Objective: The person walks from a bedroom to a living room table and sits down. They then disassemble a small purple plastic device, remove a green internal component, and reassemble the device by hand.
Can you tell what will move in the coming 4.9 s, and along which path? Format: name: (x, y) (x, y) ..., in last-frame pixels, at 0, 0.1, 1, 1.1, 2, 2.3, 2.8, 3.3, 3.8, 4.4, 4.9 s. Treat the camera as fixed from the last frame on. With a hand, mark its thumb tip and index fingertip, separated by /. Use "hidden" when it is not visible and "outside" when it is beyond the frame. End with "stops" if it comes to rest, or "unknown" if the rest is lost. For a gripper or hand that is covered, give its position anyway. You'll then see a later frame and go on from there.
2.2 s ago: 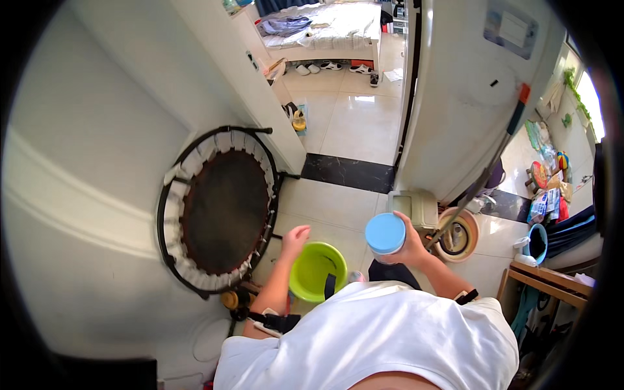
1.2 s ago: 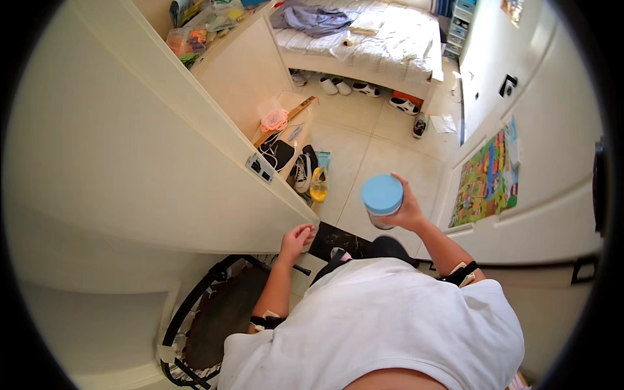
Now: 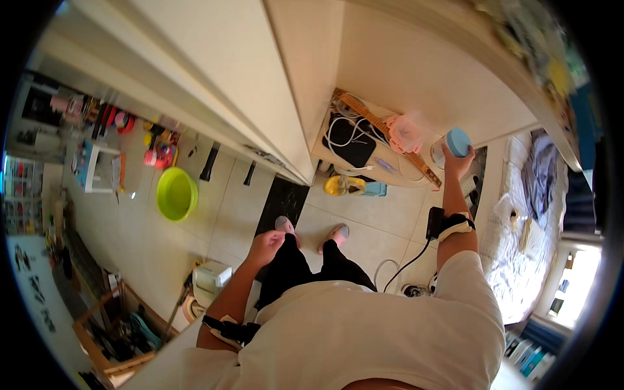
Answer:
purple plastic tweezers: (386, 166) (386, 166) (384, 162) (379, 174) (297, 245) (294, 245) (307, 253) (304, 247) (300, 247) (344, 259) (392, 264)
left hand: (284, 239)/(285, 234) (285, 242)/(284, 237) (267, 240)/(269, 234) (272, 238)/(275, 232) (294, 234)/(304, 221) (291, 234)/(301, 222) (304, 239)/(315, 225) (299, 234)/(310, 222) (297, 233)/(305, 222) (332, 246)/(338, 238) (381, 263)/(378, 255)
right hand: (444, 145)/(470, 145) (438, 144)/(461, 143) (386, 165)/(386, 159) (379, 172)/(376, 167) (306, 249)/(297, 229) (302, 246)/(294, 231) (315, 249)/(308, 230) (310, 246)/(303, 229) (306, 245)/(303, 230) (347, 262)/(345, 254) (394, 268)/(389, 261)

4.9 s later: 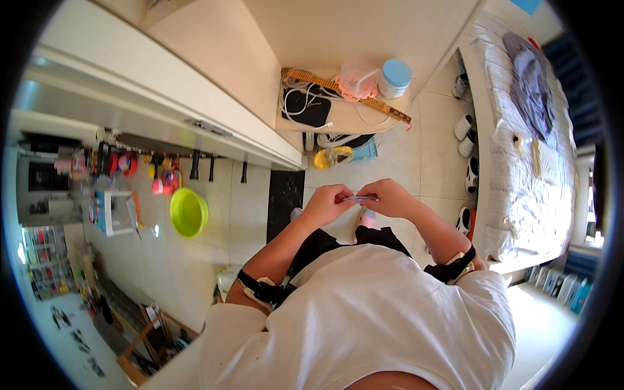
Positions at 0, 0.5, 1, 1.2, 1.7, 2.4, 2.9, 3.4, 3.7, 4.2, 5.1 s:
purple plastic tweezers: (359, 198) (341, 217) (338, 234) (333, 237) (338, 228) (385, 175) (411, 146) (413, 139) (401, 134) (431, 179) (400, 115)
clear plastic container: (359, 77) (359, 77) (359, 77) (359, 77) (359, 77) (359, 77) (359, 77) (359, 77) (359, 77) (362, 81) (363, 98)
left hand: (353, 203)/(350, 197) (337, 222)/(335, 220) (335, 239)/(333, 238) (332, 241)/(329, 241) (334, 234)/(334, 235) (378, 186)/(381, 185) outside outside outside (362, 101)/(348, 94) (346, 113)/(345, 97)
right hand: (366, 204)/(361, 199) (347, 219)/(343, 216) (339, 235)/(343, 236) (334, 238)/(340, 239) (334, 217)/(327, 209) (383, 165)/(374, 169) (406, 151)/(398, 156) (411, 140)/(402, 151) (402, 138)/(392, 148) (430, 183)/(419, 189) (386, 118)/(390, 113)

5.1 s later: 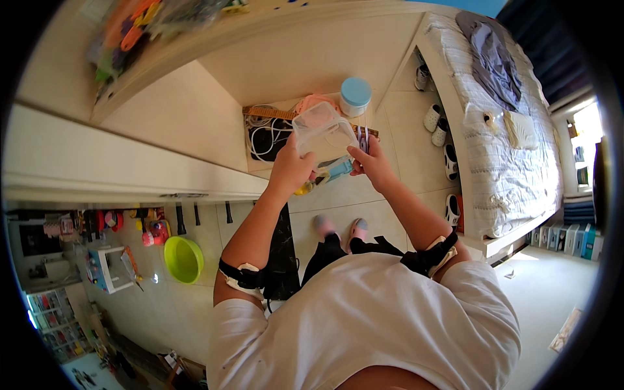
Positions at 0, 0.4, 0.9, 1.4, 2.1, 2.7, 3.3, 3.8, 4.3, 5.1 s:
purple plastic tweezers: (364, 141) (365, 138) (372, 142) (361, 141) (321, 103) (339, 203) (265, 268) (159, 316) (127, 313) (108, 339)
clear plastic container: (325, 134) (330, 123) (337, 126) (333, 138) (294, 103) (291, 104) (291, 104) (291, 104) hidden hidden
small purple end cap: hidden hidden hidden hidden hidden (353, 218) (285, 276) (176, 307) (132, 313) hidden
left hand: (310, 154)/(306, 136) (336, 162)/(334, 146) (346, 138)/(344, 138) (329, 179)/(335, 175) (261, 224)/(263, 222) (308, 216)/(308, 205) (257, 282)/(251, 275) (172, 325)/(165, 324) (134, 321)/(130, 321) (118, 345)/(117, 344)
right hand: (350, 149)/(354, 141) (354, 148)/(354, 136) (360, 150)/(363, 136) (348, 149)/(352, 147) (311, 109)/(311, 111) (352, 204)/(318, 198) (275, 268)/(251, 269) (165, 324)/(161, 320) (126, 312)/(126, 315) (109, 338)/(110, 341)

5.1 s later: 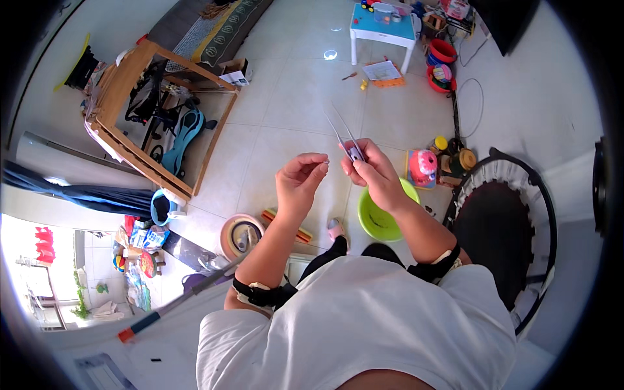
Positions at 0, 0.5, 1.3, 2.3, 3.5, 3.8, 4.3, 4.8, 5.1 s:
purple plastic tweezers: (353, 150) (297, 47) outside outside outside outside outside outside outside
left hand: (324, 165)/(323, 155) (278, 63)/(278, 58) outside outside outside outside outside outside outside
right hand: (356, 161)/(343, 148) (300, 52)/(293, 49) outside outside outside outside outside outside outside

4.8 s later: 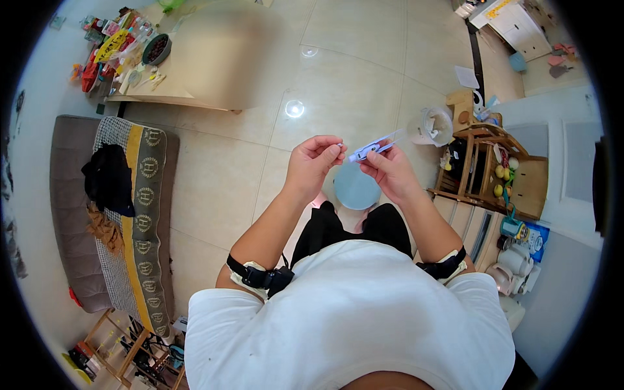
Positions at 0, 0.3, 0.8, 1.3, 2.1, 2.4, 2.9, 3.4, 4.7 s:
purple plastic tweezers: (371, 148) (337, 101) (262, 25) (205, 47) (198, 58) (207, 54) (215, 50) (210, 45) (210, 41)
small purple end cap: (352, 158) (320, 113) (254, 35) (200, 55) (195, 65) (202, 62) (211, 58) (205, 52) (206, 48)
tiny purple plastic piece: (340, 145) (305, 101) (236, 41) hidden hidden (198, 68) hidden hidden hidden
left hand: (336, 148)/(339, 140) (300, 104)/(301, 98) (235, 43)/(232, 41) (190, 65)/(190, 65) (203, 78)/(203, 74) (199, 72)/(195, 68) (212, 60)/(210, 61) (207, 53)/(205, 55) (209, 47)/(206, 50)
right hand: (370, 153)/(368, 147) (335, 105)/(335, 101) (262, 25)/(262, 24) (203, 48)/(206, 47) (199, 61)/(198, 58) (208, 55)/(208, 53) (215, 51)/(215, 49) (209, 46)/(210, 45) (209, 41)/(211, 39)

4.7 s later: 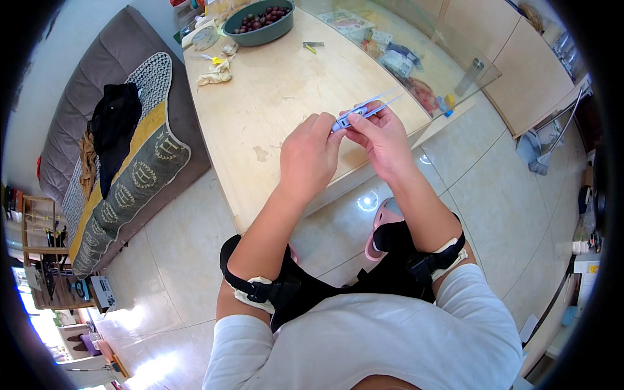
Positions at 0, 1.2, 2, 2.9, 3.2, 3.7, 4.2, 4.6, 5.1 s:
purple plastic tweezers: (356, 115) (360, 112) (363, 113) (356, 117) (363, 110) (351, 116) (344, 121) (343, 119) (342, 125)
small purple end cap: (334, 127) hidden (295, 120) (291, 120) (291, 120) (291, 120) (291, 120) (291, 120) hidden
left hand: (342, 131)/(331, 130) (340, 130)/(333, 134) (302, 124)/(294, 122) (344, 134)/(338, 119) (329, 139)/(323, 125) (330, 136)/(321, 122) (332, 129)/(330, 124) stops
right hand: (352, 114)/(359, 109) (355, 114)/(359, 109) (359, 110)/(360, 109) (359, 111)/(361, 108) (381, 99)/(381, 96) (367, 105)/(366, 105) (346, 125)/(342, 116) (344, 124)/(340, 117) (342, 130)/(340, 121)

